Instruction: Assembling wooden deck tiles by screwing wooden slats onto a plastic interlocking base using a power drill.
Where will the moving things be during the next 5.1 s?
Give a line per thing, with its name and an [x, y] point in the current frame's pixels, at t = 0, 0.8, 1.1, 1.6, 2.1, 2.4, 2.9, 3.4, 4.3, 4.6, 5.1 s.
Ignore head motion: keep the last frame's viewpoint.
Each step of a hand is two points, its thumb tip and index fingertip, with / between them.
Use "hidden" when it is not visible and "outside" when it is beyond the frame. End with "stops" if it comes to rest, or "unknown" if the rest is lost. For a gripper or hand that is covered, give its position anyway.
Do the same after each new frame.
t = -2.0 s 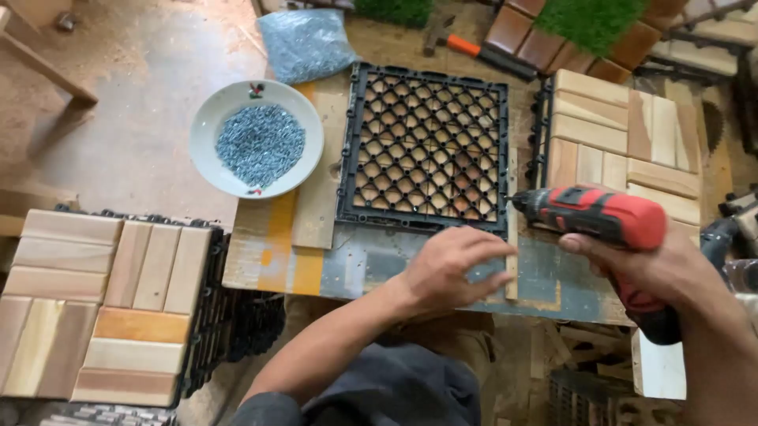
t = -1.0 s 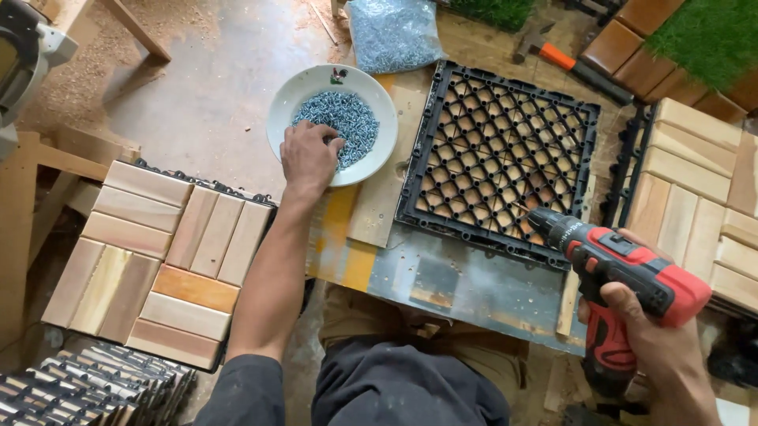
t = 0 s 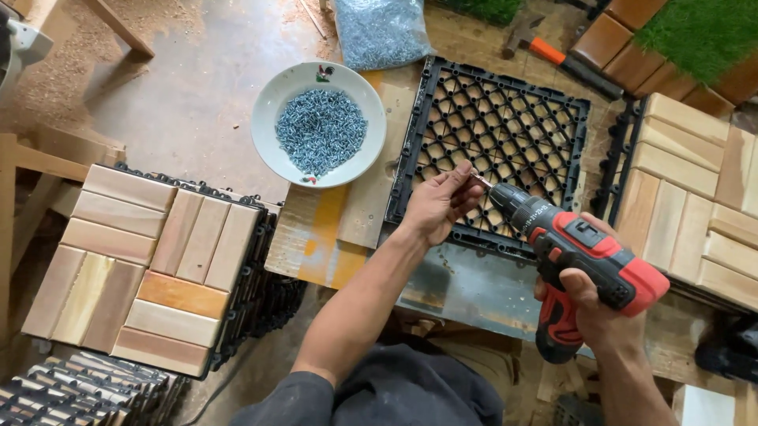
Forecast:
red and black cordless drill: [580, 263] [594, 167] [580, 157] [571, 138] [558, 131] [564, 134] [554, 143] [585, 174] [523, 228] [510, 247] [509, 255]
left hand: [466, 167]/[472, 176] [496, 199]/[457, 126] [497, 200]/[457, 126] [495, 201]/[455, 126] [495, 200]/[456, 127] [488, 179]/[460, 129] [334, 127]/[331, 128] [333, 125]/[329, 128] [321, 120]/[331, 115] [386, 156]/[396, 157] [406, 169]/[415, 173]
right hand: [568, 270]/[587, 215] [550, 162]/[559, 152] [535, 157]/[537, 145] [515, 145]/[515, 139] [504, 146]/[515, 132] [515, 151]/[526, 152] [503, 158]/[516, 140] [541, 181]/[545, 143] [509, 234]/[507, 208] [491, 260]/[498, 208] [489, 287]/[511, 214]

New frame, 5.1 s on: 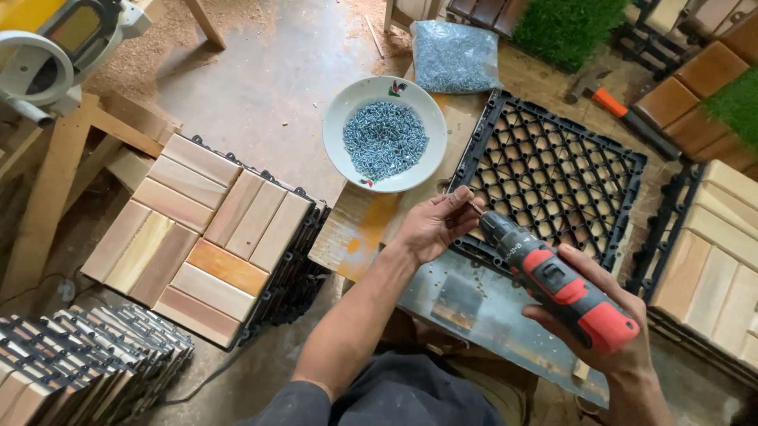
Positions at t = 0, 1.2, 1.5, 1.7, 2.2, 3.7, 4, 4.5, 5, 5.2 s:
red and black cordless drill: [559, 290] [548, 164] [529, 179] [546, 184] [583, 258] [576, 168] [557, 138] [545, 166] [633, 289] [620, 323]
left hand: [466, 191]/[473, 196] [404, 139]/[396, 143] [403, 133]/[403, 133] [433, 146]/[434, 146] [477, 166]/[482, 176] [486, 216]/[458, 181] [474, 194]/[454, 174] [403, 147]/[394, 142] [457, 169]/[454, 153] [502, 207]/[505, 200]
right hand: [533, 318]/[567, 251] [498, 187]/[499, 171] [500, 221]/[484, 167] [506, 216]/[505, 169] [553, 262]/[577, 214] [525, 170]/[531, 157] [505, 159]/[503, 144] [501, 194]/[503, 158] [602, 291]/[606, 276] [592, 327]/[594, 293]

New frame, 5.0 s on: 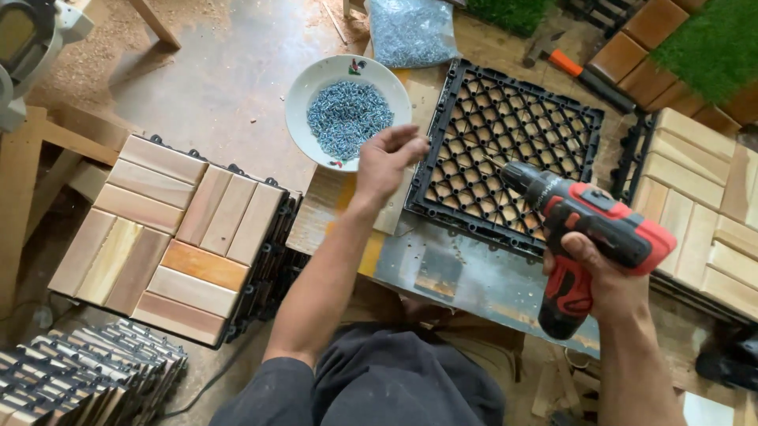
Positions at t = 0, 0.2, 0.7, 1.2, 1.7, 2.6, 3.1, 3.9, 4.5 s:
red and black cordless drill: [595, 234] [587, 269] [583, 276] [616, 222] [594, 173] [670, 203] [705, 218] [589, 214] [536, 217]
black plastic grid base on wooden slats: [507, 157] [507, 157] [507, 157] [507, 157] [507, 157] [508, 160] [504, 174] [494, 206] [494, 206]
left hand: [423, 142]/[419, 127] [470, 175]/[473, 168] [482, 182]/[490, 190] [496, 223]/[476, 160] [498, 225]/[475, 160] [524, 219]/[511, 146] [531, 218]/[512, 169] [366, 129]/[356, 125] [407, 140]/[420, 145]
right hand: [566, 239]/[570, 225] [561, 275]/[561, 245] [552, 297]/[584, 237] [564, 222]/[561, 198] [541, 193]/[540, 180] [612, 205]/[615, 177] [659, 216]/[675, 202] [586, 208]/[584, 189] [526, 226]/[526, 174]

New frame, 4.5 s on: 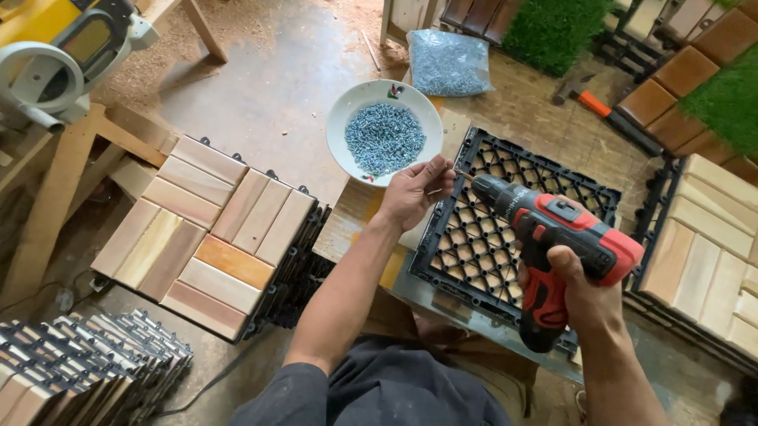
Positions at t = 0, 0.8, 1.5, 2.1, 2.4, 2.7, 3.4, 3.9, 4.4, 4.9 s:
red and black cordless drill: [563, 243] [573, 210] [557, 176] [537, 169] [535, 158] [527, 168] [599, 242] [605, 253] [605, 170] [557, 119]
left hand: [438, 161]/[450, 167] [416, 144]/[407, 139] [407, 156]/[395, 145] [406, 153]/[399, 143] [404, 149]/[397, 151] [408, 150]/[400, 148] [473, 164]/[480, 165] [483, 185]/[491, 191] [494, 195]/[471, 173] [498, 196]/[469, 169]
right hand: [553, 249]/[554, 202] [537, 210]/[540, 184] [513, 183]/[516, 171] [496, 188]/[496, 171] [493, 180]/[502, 179] [487, 192]/[495, 173] [580, 251]/[568, 227] [577, 286]/[593, 211] [570, 168]/[585, 142] [511, 133]/[526, 135]

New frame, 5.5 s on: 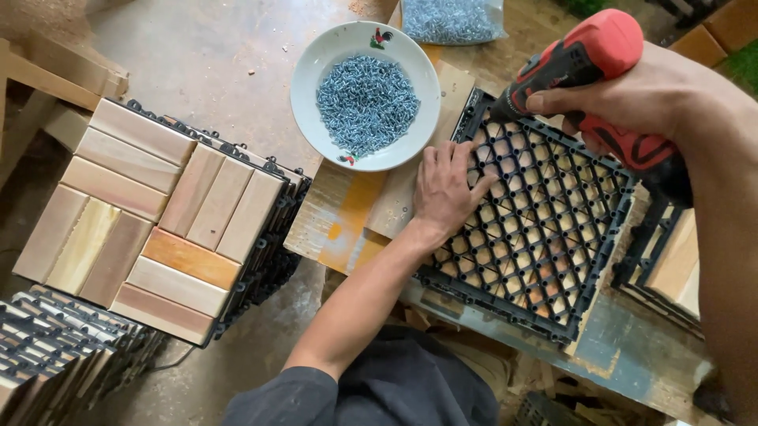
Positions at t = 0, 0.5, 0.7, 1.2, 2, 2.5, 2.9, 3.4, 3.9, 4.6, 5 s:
red and black cordless drill: [590, 77] [585, 95] [670, 116] [644, 263] [613, 267] [627, 274] [685, 213] [663, 133] [656, 88] [645, 120] [670, 259]
left hand: [497, 175]/[472, 147] [393, 117]/[371, 95] [390, 108]/[382, 106] [400, 114]/[388, 113] [478, 132]/[483, 137] [513, 154]/[514, 164] [534, 164]/[521, 129] [540, 176]/[496, 110] [538, 176]/[496, 112] [535, 170]/[497, 112] [393, 119]/[381, 113]
right hand: [528, 106]/[554, 117] [535, 130]/[558, 121] [604, 127]/[626, 82] [609, 265]/[618, 242] [597, 286]/[609, 244] [584, 296]/[640, 228] [649, 206]/[682, 171] [609, 132]/[621, 130] [588, 104]/[606, 118] [593, 145]/[609, 120] [634, 251]/[660, 223]

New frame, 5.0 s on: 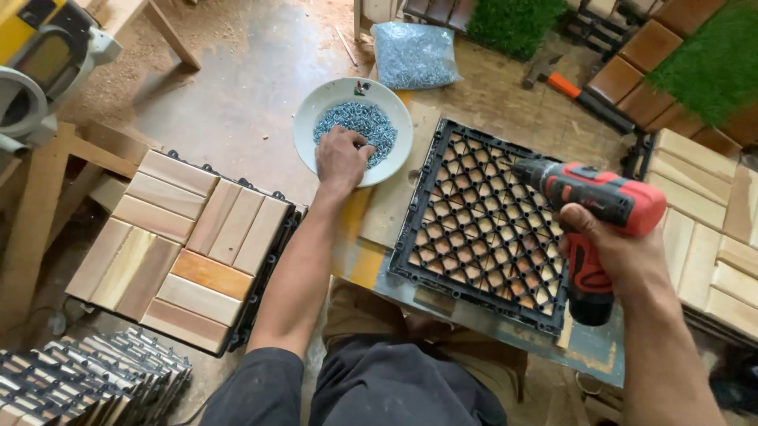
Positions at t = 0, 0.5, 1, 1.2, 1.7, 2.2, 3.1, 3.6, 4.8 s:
red and black cordless drill: [596, 213] [575, 236] [584, 249] [587, 252] [627, 176] [596, 126] [565, 118] [632, 210] [636, 258]
left hand: [374, 146]/[364, 143] [438, 161]/[437, 145] [477, 168]/[480, 173] [482, 169]/[485, 176] [518, 191]/[480, 138] [518, 190]/[480, 134] [518, 187]/[481, 136] [377, 142]/[370, 139] [497, 160]/[496, 171]
right hand: [564, 209]/[585, 188] [549, 243]/[555, 220] [562, 258]/[571, 235] [561, 263]/[569, 246] [590, 172]/[603, 154] [553, 131]/[565, 135] [530, 147]/[541, 135] [605, 196]/[625, 185] [612, 267]/[609, 223]

